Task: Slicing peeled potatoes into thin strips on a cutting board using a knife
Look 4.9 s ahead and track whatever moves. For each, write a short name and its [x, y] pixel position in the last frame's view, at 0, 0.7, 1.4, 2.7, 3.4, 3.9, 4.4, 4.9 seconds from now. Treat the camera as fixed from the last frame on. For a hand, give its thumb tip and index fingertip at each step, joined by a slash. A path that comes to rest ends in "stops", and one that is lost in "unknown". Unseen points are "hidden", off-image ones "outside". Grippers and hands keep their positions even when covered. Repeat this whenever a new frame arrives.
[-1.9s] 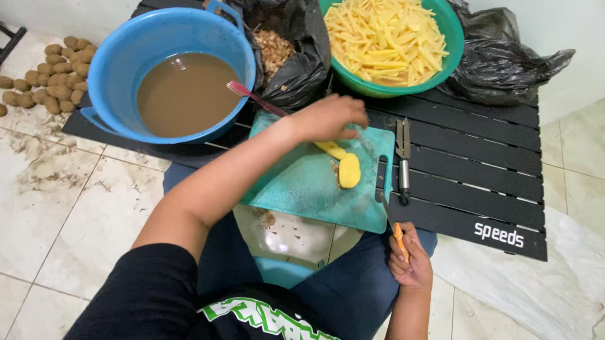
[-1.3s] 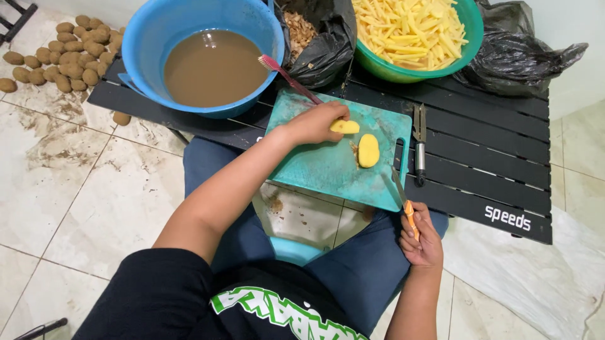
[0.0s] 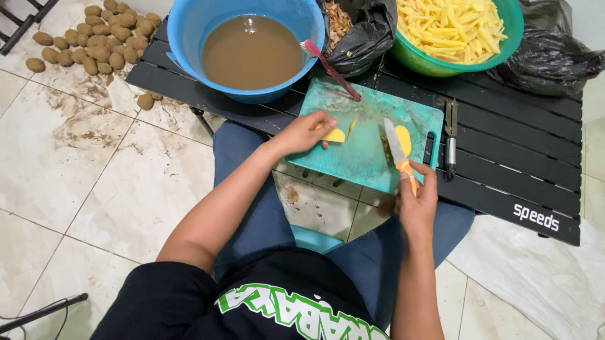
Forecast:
orange-handled knife: [400, 160] [428, 186] [404, 193] [371, 176] [366, 179] [370, 177] [372, 174] [372, 171]
small potato sliver: [353, 125] [367, 125] [380, 124] [361, 121] stops
left hand: [335, 124]/[332, 130] [378, 162]/[368, 131] [383, 143]/[375, 117] [323, 155]/[330, 139] [331, 149]/[333, 136] stops
right hand: [404, 175]/[409, 163] [431, 204]/[440, 194] [407, 209]/[413, 199] [377, 192]/[380, 178] [370, 193]/[371, 179] [376, 189]/[374, 178] [378, 188]/[376, 176] [377, 181]/[375, 176]

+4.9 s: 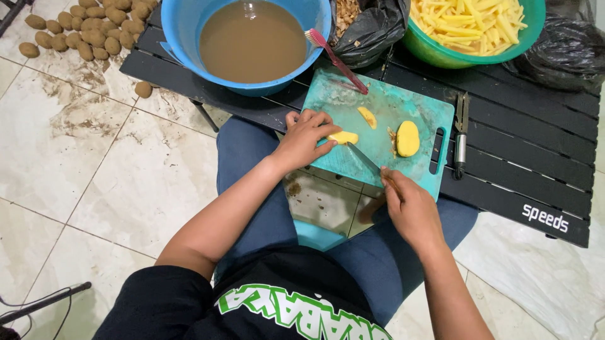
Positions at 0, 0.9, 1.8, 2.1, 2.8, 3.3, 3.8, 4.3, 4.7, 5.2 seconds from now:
orange-handled knife: [376, 171] [356, 182] [343, 183] [343, 181] [340, 180] [343, 179] [349, 182] [371, 181] [371, 178] [369, 173]
peeled potato slices: [342, 138] [336, 138] [338, 140] [338, 141] [338, 140] [339, 140] [338, 140] [352, 136] [356, 132] [346, 134]
left hand: [335, 142]/[338, 134] [335, 150]/[324, 139] [335, 157]/[329, 142] [335, 156]/[329, 142] [335, 154]/[330, 142] [335, 154]/[330, 142] [334, 156]/[331, 141] [349, 148]/[345, 138] [351, 143]/[347, 134] [342, 147]/[341, 131]
right hand: [382, 182]/[380, 175] [358, 197]/[360, 185] [342, 200]/[342, 191] [344, 196]/[339, 191] [340, 196]/[340, 186] [342, 195]/[339, 190] [346, 199]/[348, 193] [370, 197]/[368, 190] [375, 194]/[372, 187] [375, 188]/[371, 180]

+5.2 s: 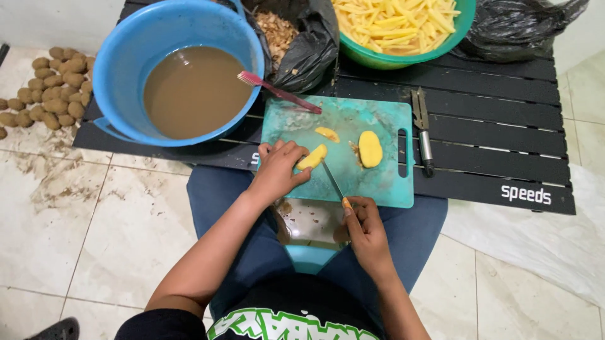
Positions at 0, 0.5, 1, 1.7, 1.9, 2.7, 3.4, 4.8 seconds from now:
orange-handled knife: [341, 195] [343, 194] [346, 190] [356, 186] [360, 193] [365, 193] [372, 195] [339, 179]
left hand: [311, 172]/[307, 157] [297, 161]/[308, 151] [298, 160]/[310, 150] [298, 160]/[309, 150] [297, 160]/[309, 149] [312, 172]/[309, 167] [256, 25]/[275, 28] [304, 167]/[302, 157]
right hand: [350, 209]/[345, 200] [349, 210]/[349, 196] [354, 203]/[352, 190] [365, 193]/[360, 182] [370, 200]/[364, 190] [378, 203]/[375, 191] [382, 208]/[380, 198] [347, 194]/[348, 178]

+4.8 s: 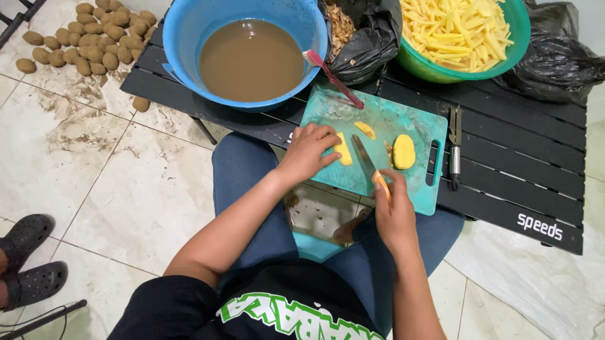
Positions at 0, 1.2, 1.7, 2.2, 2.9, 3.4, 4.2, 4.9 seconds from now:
orange-handled knife: [373, 172] [361, 158] [375, 182] [391, 190] [359, 151] [362, 168] [369, 168] [363, 170]
right hand: [379, 187]/[381, 173] [363, 170]/[361, 160] [378, 197]/[376, 187] [398, 202]/[394, 189] [361, 159]/[357, 154] [367, 182]/[362, 179] [373, 181]/[370, 170] [366, 183]/[363, 170]

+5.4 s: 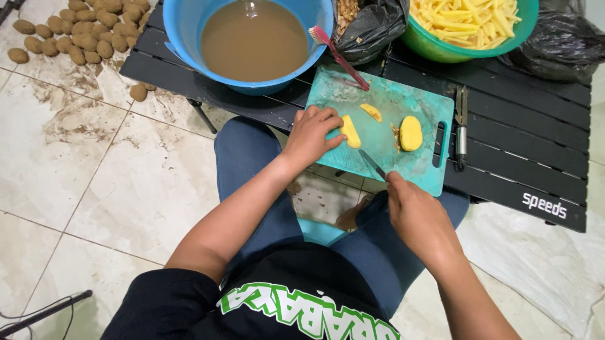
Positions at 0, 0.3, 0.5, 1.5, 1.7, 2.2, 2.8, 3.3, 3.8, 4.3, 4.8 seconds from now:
orange-handled knife: [385, 176] [385, 155] [367, 143] [376, 161] [382, 172] [372, 147] [364, 145] [381, 169] [398, 176] [392, 164] [397, 167]
right hand: [388, 192]/[387, 181] [389, 169]/[385, 157] [372, 154]/[367, 144] [380, 177]/[377, 162] [388, 189]/[385, 174] [376, 159]/[372, 150] [369, 160]/[366, 150] [386, 181]/[381, 167] [406, 186]/[401, 169] [398, 176]/[396, 162] [407, 180]/[406, 167]

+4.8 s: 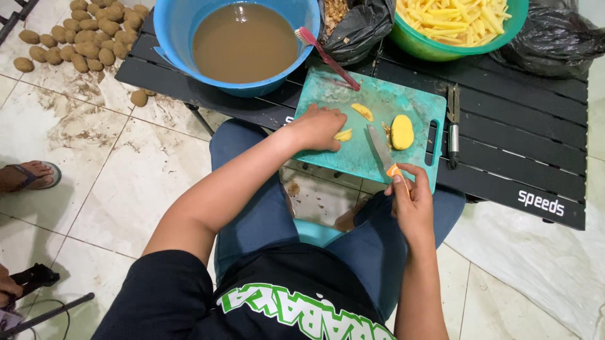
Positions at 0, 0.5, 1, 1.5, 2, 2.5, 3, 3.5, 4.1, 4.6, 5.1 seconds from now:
orange-handled knife: [389, 165] [397, 166] [401, 161] [404, 160] [403, 161] [464, 156] [498, 152] stops
peeled potato slices: [342, 136] [346, 110] [350, 113] [346, 113] [343, 111] [416, 9] hidden hidden hidden hidden hidden
left hand: [335, 145]/[337, 129] [343, 116]/[347, 113] [356, 109]/[366, 102] [350, 106]/[358, 98] [352, 107]/[359, 98] [431, 8]/outside [444, 27]/[453, 26] [436, 33]/[467, 18] [440, 30]/[455, 26] outside [419, 35]/[432, 44]
right hand: [399, 177]/[398, 165] [406, 178]/[407, 166] [410, 174]/[412, 162] [412, 172]/[414, 162] [411, 173]/[414, 162] [468, 168]/[473, 164] [500, 165]/[504, 160] stops

